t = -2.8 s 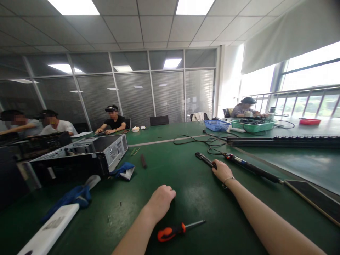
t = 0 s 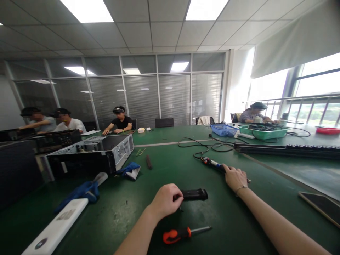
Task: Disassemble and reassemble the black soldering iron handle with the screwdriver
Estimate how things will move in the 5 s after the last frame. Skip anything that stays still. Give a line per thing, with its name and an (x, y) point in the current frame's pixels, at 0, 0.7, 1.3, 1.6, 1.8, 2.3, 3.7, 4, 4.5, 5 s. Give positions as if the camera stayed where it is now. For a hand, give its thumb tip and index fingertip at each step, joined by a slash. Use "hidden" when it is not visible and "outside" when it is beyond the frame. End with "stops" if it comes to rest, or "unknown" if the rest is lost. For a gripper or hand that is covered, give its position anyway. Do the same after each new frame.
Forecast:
black handle cover shell: (188, 195) (190, 200) (189, 200) (189, 200) (189, 200) (186, 200) (183, 182) (182, 182) (183, 184) (185, 185)
black corded soldering iron handle body: (225, 169) (189, 175) (189, 179) (189, 182) (189, 183) (186, 184) (185, 185) (184, 185) (183, 186) (187, 186)
left hand: (181, 199)/(184, 201) (178, 197)/(179, 196) (168, 187)/(171, 180) (167, 189)/(169, 180) (165, 187)/(169, 180) (161, 188)/(166, 179) (167, 189)/(169, 178) (169, 192)/(169, 177) (171, 192)/(172, 181) (170, 194)/(171, 183)
right hand: (227, 173)/(223, 165) (198, 179)/(190, 172) (195, 181)/(187, 177) (196, 184)/(188, 179) (196, 184)/(191, 179) (201, 203)/(193, 194) (190, 187)/(182, 178) (190, 187)/(183, 178) (187, 192)/(182, 188) (182, 211)/(178, 213)

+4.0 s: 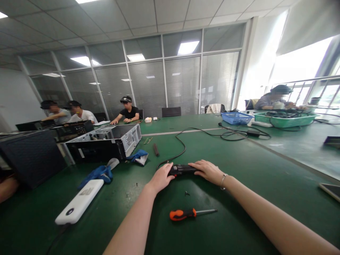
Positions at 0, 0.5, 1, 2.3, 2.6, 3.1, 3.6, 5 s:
black handle cover shell: (188, 169) (188, 171) (191, 171) (190, 171) (189, 172) (185, 172) (183, 173) (189, 172)
small black screw: (185, 193) (185, 193) (184, 194) (190, 160) (190, 159) hidden hidden hidden
small black screw: (189, 194) (189, 194) (189, 194) (189, 194) (189, 194) hidden hidden (180, 186)
right hand: (195, 173)/(188, 165) (192, 178)/(187, 174) (187, 194)/(183, 196) (191, 160)/(191, 161) (192, 160)/(191, 160) (183, 167)/(179, 168) (180, 170)/(176, 171) (187, 186)/(183, 186)

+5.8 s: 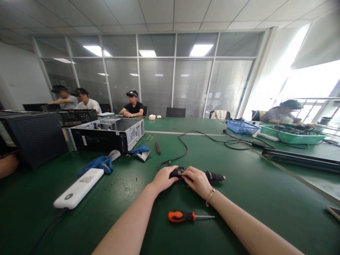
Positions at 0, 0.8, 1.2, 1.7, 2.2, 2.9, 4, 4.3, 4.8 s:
orange and black screwdriver: (191, 217) (191, 217) (185, 189) (187, 154) (185, 156) (183, 157) stops
right hand: (184, 176)/(182, 176) (178, 195)/(181, 193) (183, 189)/(179, 181) (187, 156)/(184, 141) (186, 157)/(181, 144) (186, 156)/(178, 146) (186, 157)/(180, 143) (185, 157)/(179, 146) (185, 158)/(179, 145)

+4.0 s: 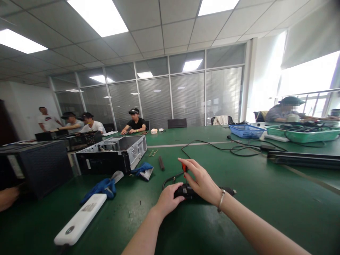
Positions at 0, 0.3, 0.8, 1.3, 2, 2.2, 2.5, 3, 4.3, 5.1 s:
right hand: (188, 174)/(179, 159) (187, 174)/(179, 162) (187, 175)/(179, 161) (188, 176)/(179, 160) (189, 175)/(180, 159) (189, 174)/(180, 159) (191, 177)/(184, 161) (192, 180)/(184, 167) (190, 179)/(180, 166) (191, 179)/(180, 164)

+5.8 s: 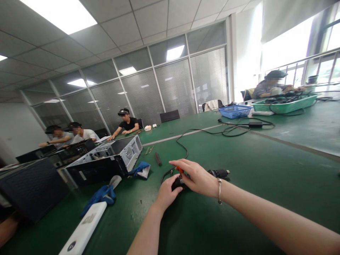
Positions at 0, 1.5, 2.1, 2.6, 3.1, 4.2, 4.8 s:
black handle cover shell: (188, 182) (188, 183) (188, 184) (195, 180) stops
orange and black screwdriver: (181, 172) (175, 176) (172, 175) (197, 224) (198, 212) (198, 212) (199, 200)
left hand: (181, 189)/(181, 176) (183, 193)/(182, 179) (183, 192)/(181, 180) (181, 191)/(180, 176) (182, 191)/(181, 176) (179, 193)/(179, 179) (187, 203)/(194, 189)
right hand: (183, 175)/(169, 162) (181, 176)/(167, 166) (180, 177)/(169, 163) (196, 228)/(183, 215) (206, 184)/(199, 171) (209, 183)/(202, 173) (209, 183)/(203, 173)

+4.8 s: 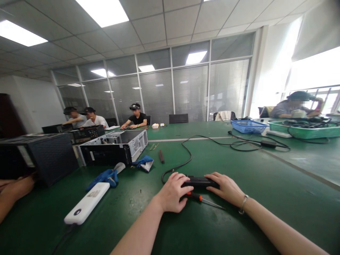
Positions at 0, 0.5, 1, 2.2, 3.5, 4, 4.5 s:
black handle cover shell: (194, 183) (196, 183) (195, 183) (194, 183) (250, 168) (275, 170) (275, 171)
black corded soldering iron handle body: (197, 181) (198, 181) (197, 181) (196, 182) (253, 169) (278, 171) (278, 172)
orange and black screwdriver: (199, 198) (202, 213) (203, 220) stops
left hand: (185, 200)/(195, 189) (190, 216)/(196, 212) (197, 209)/(193, 204) (179, 189)/(180, 177) (174, 185)/(177, 181) stops
right hand: (209, 188)/(205, 178) (209, 187)/(205, 178) (209, 188)/(205, 178) (210, 187)/(204, 178) (264, 176)/(270, 174) (286, 180)/(303, 190) (284, 178)/(296, 178)

